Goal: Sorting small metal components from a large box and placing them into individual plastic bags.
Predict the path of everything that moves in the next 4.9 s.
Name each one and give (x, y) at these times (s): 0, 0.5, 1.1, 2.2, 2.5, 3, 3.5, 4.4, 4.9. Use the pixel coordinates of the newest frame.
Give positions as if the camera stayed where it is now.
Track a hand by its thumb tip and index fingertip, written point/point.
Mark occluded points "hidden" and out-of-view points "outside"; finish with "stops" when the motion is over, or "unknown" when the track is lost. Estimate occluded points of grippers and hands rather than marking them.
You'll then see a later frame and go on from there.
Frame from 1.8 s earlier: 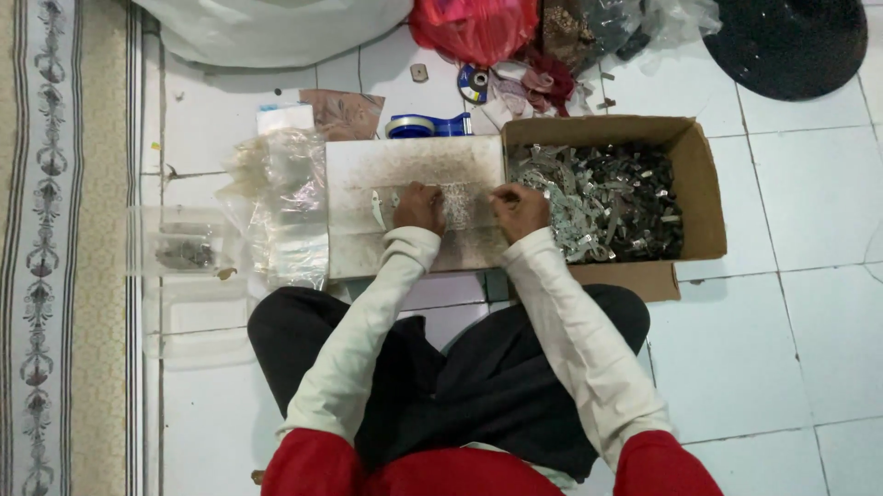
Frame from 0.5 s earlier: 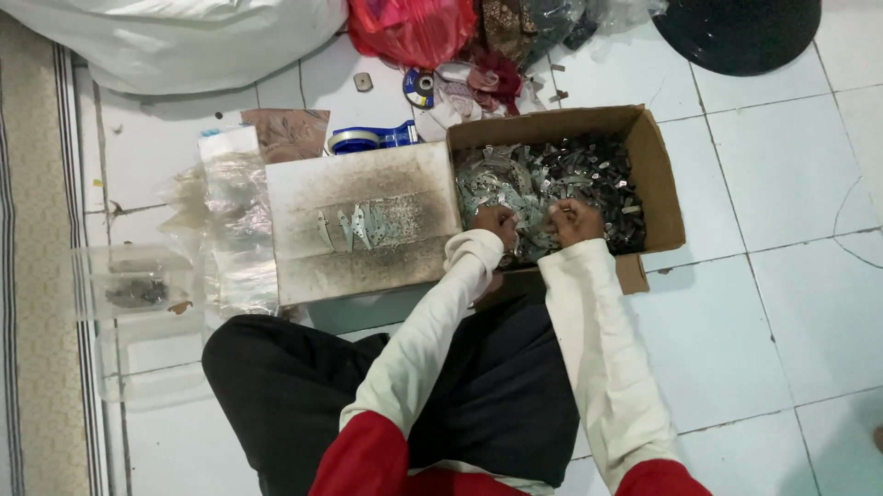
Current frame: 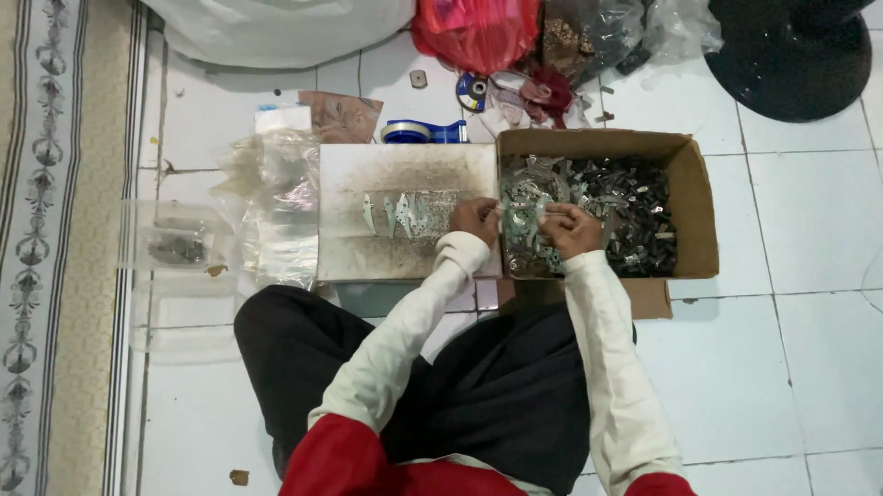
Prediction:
left hand: (499, 212)/(498, 206) (385, 207)/(382, 202) (473, 205)/(475, 200) (519, 235)/(522, 239) (519, 237)/(522, 242) (527, 241)/(524, 244) (520, 212)/(524, 203) (383, 204)/(381, 198) (531, 230)/(532, 229)
right hand: (539, 218)/(548, 207) (420, 209)/(420, 200) (507, 209)/(510, 201) (556, 244)/(557, 237) (571, 255)/(577, 247) (579, 257)/(578, 249) (560, 220)/(562, 213) (430, 212)/(430, 203) (587, 237)/(585, 228)

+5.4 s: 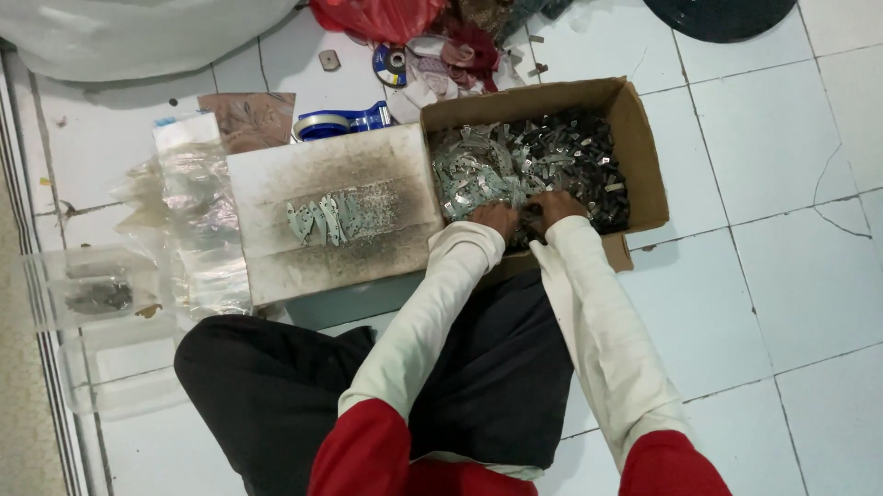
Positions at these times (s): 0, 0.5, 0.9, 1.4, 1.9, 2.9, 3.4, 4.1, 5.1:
left hand: (503, 223)/(503, 228) (506, 220)/(505, 220) (501, 209)/(505, 205) (463, 194)/(461, 190) (496, 211)/(498, 205) (482, 208)/(481, 200) (379, 210)/(380, 205) (458, 201)/(456, 193) (500, 196)/(500, 193)
right hand: (535, 221)/(527, 208) (531, 225)/(530, 218) (526, 214)/(529, 199) (532, 182)/(541, 178) (537, 196)/(557, 213) (531, 177)/(529, 168) (400, 200)/(405, 192) (533, 177)/(536, 175) (526, 190)/(528, 182)

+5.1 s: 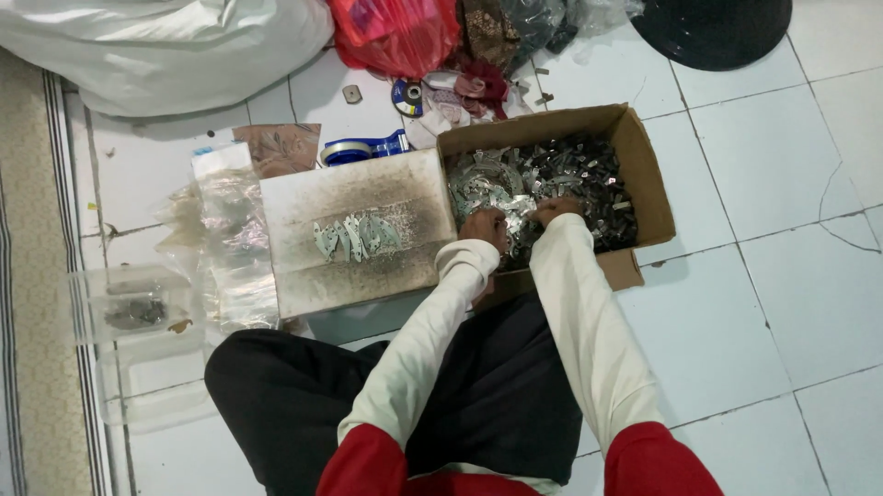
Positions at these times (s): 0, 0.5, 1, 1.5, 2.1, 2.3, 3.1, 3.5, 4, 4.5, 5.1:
left hand: (505, 223)/(506, 220) (503, 216)/(504, 212) (511, 220)/(507, 211) (453, 213)/(452, 210) (343, 241)/(341, 236) (347, 235)/(346, 233) (493, 238)/(494, 238) (497, 231)/(494, 218) (522, 232)/(518, 227) (522, 210)/(521, 214) (453, 215)/(454, 211)
right hand: (530, 216)/(532, 209) (523, 209)/(531, 201) (510, 214)/(515, 209) (484, 202)/(491, 195) (380, 234)/(379, 222) (426, 216)/(421, 208) (513, 232)/(522, 228) (520, 227)/(530, 227) (579, 210)/(577, 217) (551, 228)/(551, 217) (499, 204)/(502, 195)

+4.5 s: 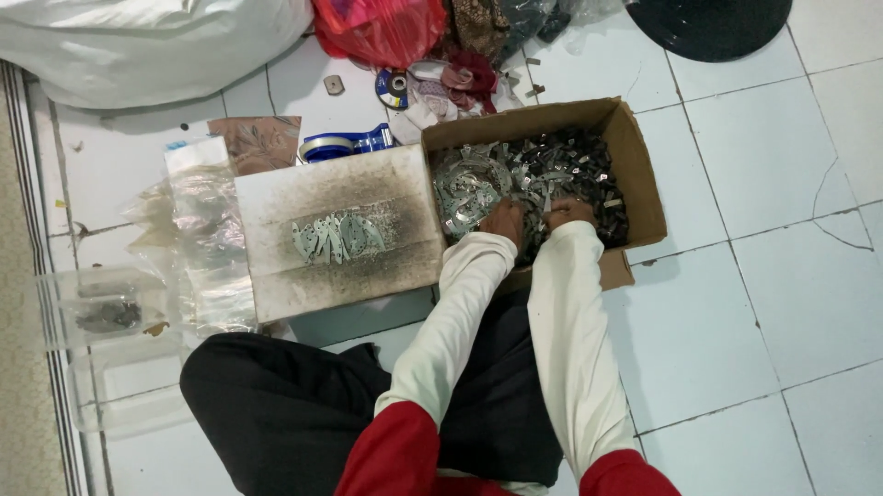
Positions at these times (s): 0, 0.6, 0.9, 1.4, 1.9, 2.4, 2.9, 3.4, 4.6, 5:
flat silver metal plate: hidden (493, 178) (423, 205) hidden hidden hidden hidden hidden hidden hidden
left hand: (518, 201)/(517, 204) (448, 206)/(449, 202) (393, 209)/(394, 208) (371, 201)/(364, 196) (509, 208)/(507, 210) (522, 220)/(524, 222) (524, 217)/(514, 214) (505, 194)/(506, 189) (341, 260)/(339, 263) (330, 276)/(325, 275)
right hand: (547, 219)/(547, 207) (494, 195)/(497, 186) (432, 207)/(426, 199) (443, 197)/(443, 191) (564, 205)/(564, 204) (549, 204)/(560, 196) (550, 205)/(549, 208) (556, 173)/(562, 173) (412, 227)/(414, 220) (409, 221)/(410, 214)

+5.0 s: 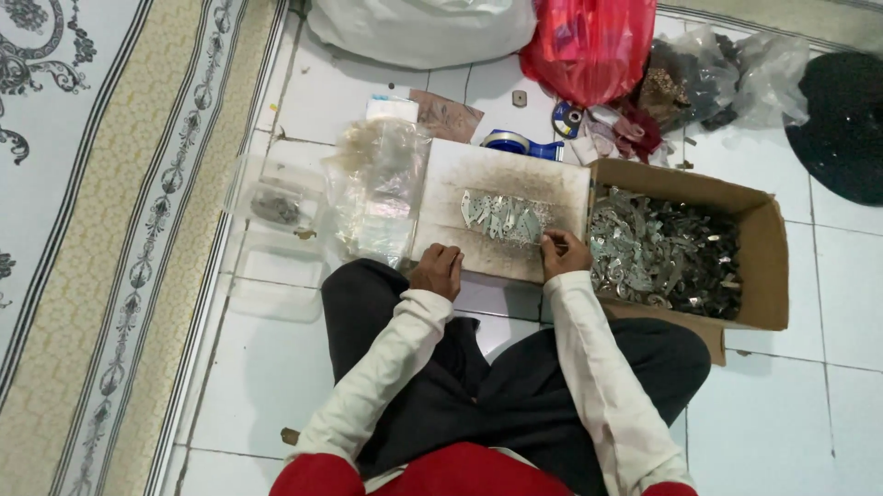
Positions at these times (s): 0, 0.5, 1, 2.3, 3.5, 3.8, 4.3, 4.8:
small clear plastic bag: hidden hidden (370, 186) (467, 245) (474, 218) (480, 200) (475, 202) (484, 212)
left hand: (463, 256)/(459, 254) (440, 218)/(439, 213) (390, 202)/(378, 192) (478, 252)/(460, 243) (460, 228)/(466, 218) (466, 194)/(467, 188) (461, 195)/(466, 189) (470, 208)/(473, 201)
right hand: (543, 238)/(546, 233) (546, 236)/(549, 230) (542, 236)/(549, 232) (477, 231)/(489, 234) (489, 229)/(495, 222) (553, 208)/(554, 200) (533, 234)/(536, 228) (534, 227)/(542, 221)

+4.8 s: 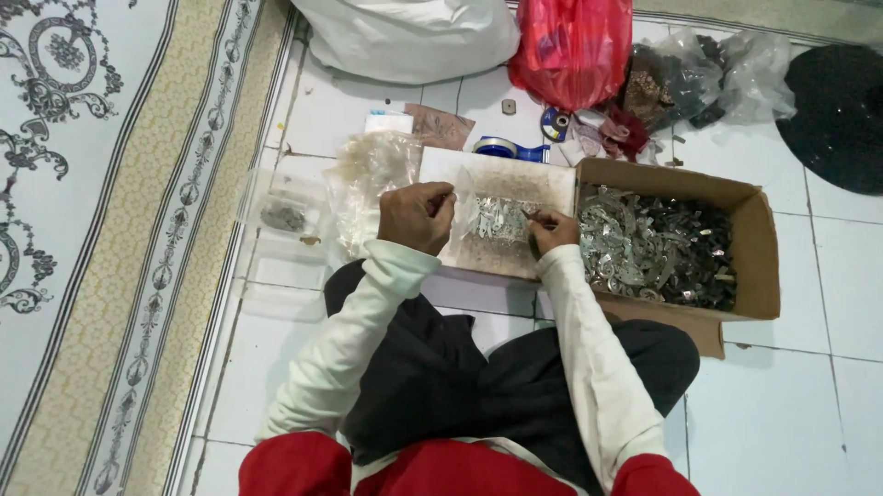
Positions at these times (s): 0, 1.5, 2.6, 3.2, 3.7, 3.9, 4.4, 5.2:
small stack of flat metal plates: (502, 219) (502, 219) (497, 218) (538, 171) hidden hidden hidden hidden
left hand: (452, 199)/(454, 193) (453, 180)/(458, 173) (447, 181)/(452, 175) (457, 183)/(462, 182) (453, 176)/(459, 172) (448, 173)/(454, 169) stops
right hand: (527, 223)/(534, 217) (527, 227)/(535, 224) (505, 226)/(513, 215) (536, 170)/(543, 165) (467, 182)/(472, 170) (509, 166)/(511, 162) (490, 229)/(498, 213) (523, 207)/(529, 192)

